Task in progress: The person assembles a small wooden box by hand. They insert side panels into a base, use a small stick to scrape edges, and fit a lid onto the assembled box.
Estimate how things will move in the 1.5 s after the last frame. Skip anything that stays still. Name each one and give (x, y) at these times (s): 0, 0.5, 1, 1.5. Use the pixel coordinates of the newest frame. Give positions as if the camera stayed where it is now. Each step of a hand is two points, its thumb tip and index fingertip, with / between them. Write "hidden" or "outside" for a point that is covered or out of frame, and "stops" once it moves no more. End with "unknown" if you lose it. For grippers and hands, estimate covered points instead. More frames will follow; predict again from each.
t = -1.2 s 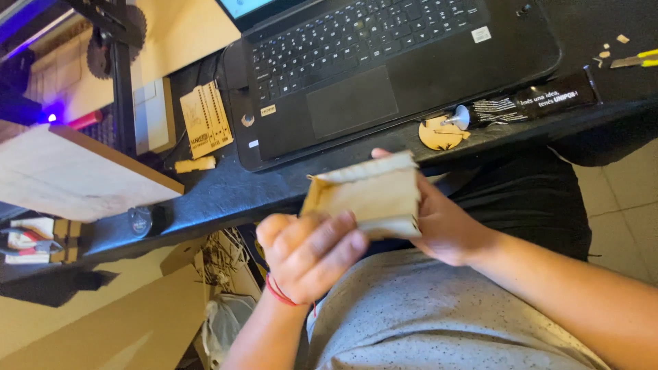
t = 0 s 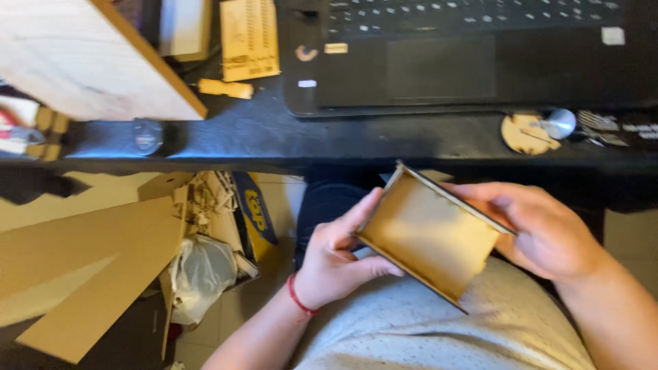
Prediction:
small open wooden box: (430, 234) (415, 178) (430, 168) (427, 169)
left hand: (397, 274)/(378, 192) (385, 215)/(361, 170) (336, 191)/(341, 165) (284, 51)/(248, 44)
right hand: (508, 208)/(458, 193) (414, 214)/(421, 133) (438, 204)/(425, 187) (439, 209)/(433, 189)

